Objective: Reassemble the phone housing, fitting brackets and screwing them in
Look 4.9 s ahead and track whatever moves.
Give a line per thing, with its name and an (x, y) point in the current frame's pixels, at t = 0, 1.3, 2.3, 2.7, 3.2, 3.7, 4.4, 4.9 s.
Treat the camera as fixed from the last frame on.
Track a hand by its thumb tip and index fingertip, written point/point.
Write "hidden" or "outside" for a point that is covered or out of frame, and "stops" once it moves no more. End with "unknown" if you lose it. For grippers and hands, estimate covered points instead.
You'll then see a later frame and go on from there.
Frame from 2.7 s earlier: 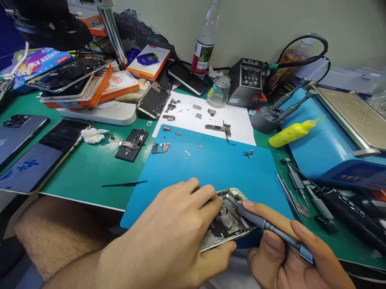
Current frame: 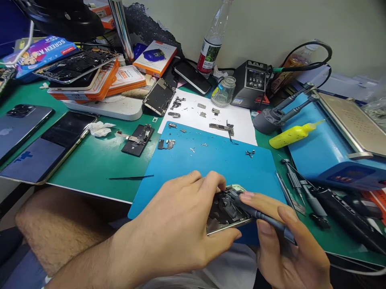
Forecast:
light green phone housing: (222, 210) (226, 209) (226, 209) (227, 215) (233, 221) (233, 221) (225, 211) (222, 212)
grey precision screwdriver: (261, 216) hidden (252, 164) (278, 176) (265, 188) (263, 189) (297, 200) (263, 218)
left hand: (237, 228)/(223, 198) (238, 230)/(224, 199) (238, 253)/(226, 199) (218, 196)/(221, 186) (237, 202)/(250, 193) (237, 203)/(249, 195) (214, 244)/(217, 184) (222, 237)/(215, 195)

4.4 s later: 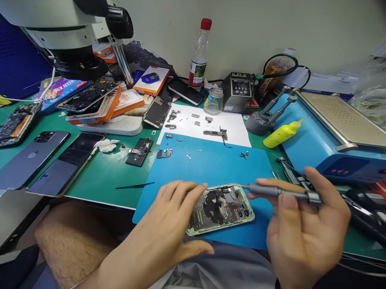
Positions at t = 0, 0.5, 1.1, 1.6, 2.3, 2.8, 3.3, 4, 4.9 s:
grey precision screwdriver: (279, 192) (249, 211) (244, 210) (240, 208) (238, 203) (241, 204) (240, 205) (258, 205) (250, 204)
left hand: (212, 244)/(209, 185) (217, 234)/(209, 196) (218, 234)/(210, 195) (221, 233)/(211, 199) (220, 230)/(212, 197) (221, 232)/(209, 198) (221, 231)/(210, 199) (218, 234)/(211, 195) (218, 235)/(211, 197)
right hand: (278, 193)/(311, 167) (247, 211)/(260, 198) (243, 209)/(249, 196) (246, 210)/(257, 200) (243, 203)/(249, 195) (242, 205)/(238, 199) (245, 205)/(244, 196) (246, 201)/(268, 188) (239, 204)/(253, 188)

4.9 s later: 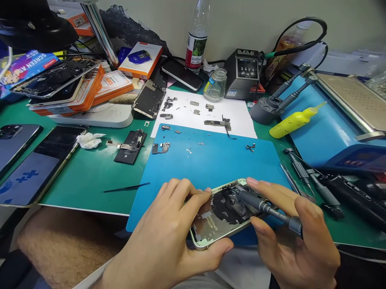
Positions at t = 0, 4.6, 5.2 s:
grey precision screwdriver: (268, 210) hidden (298, 204)
left hand: (227, 243)/(217, 198) (229, 244)/(216, 198) (218, 233)/(218, 197)

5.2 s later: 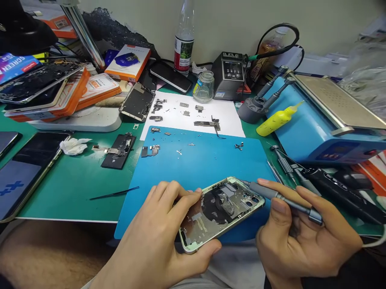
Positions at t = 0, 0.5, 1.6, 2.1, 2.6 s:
grey precision screwdriver: (280, 197) (270, 201) (277, 201) (270, 202) (267, 200)
right hand: (267, 193)/(293, 184) (255, 196)/(274, 186) (264, 195)/(306, 182) (255, 195)/(279, 183) (257, 196)/(283, 192)

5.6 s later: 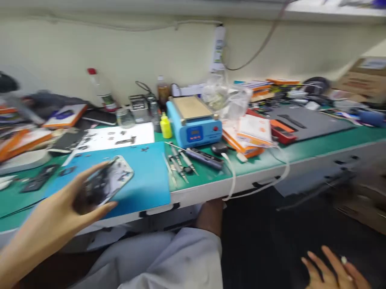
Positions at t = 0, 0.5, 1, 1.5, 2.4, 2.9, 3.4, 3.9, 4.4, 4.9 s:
light green phone housing: hidden (108, 191) (103, 194) (79, 244) (55, 256) (63, 210) (54, 206) (27, 236) (20, 248) (15, 257)
white cigarette: hidden hidden (200, 219) (129, 234) (118, 207) (111, 179) (100, 177) (86, 190) (84, 194) (81, 201)

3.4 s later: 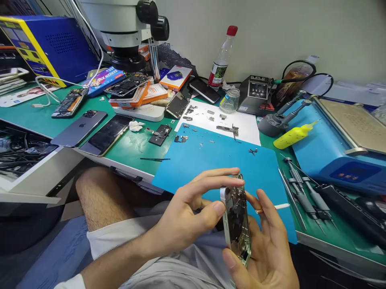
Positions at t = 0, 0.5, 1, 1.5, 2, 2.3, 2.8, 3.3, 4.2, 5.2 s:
light green phone housing: (236, 220) (241, 260) (236, 270) (238, 281) outside outside outside outside outside outside
white cigarette: (275, 208) (286, 233) (277, 233) (282, 246) (289, 274) (287, 274) (280, 274) (275, 269) (280, 275) (284, 276)
left hand: (231, 204)/(244, 184) (232, 244)/(240, 217) (228, 247)/(240, 209) (233, 261)/(245, 227) outside/(244, 260) (222, 274)/(245, 247) outside/(249, 262) outside/(228, 265) outside/(249, 260) outside/(227, 262)
right hand: (228, 233)/(260, 193) (231, 271)/(267, 210) (229, 272)/(259, 208) (229, 284)/(263, 216) outside/(269, 232) outside/(265, 231) outside/(266, 232) outside/(259, 229) outside/(265, 234) outside/(263, 237)

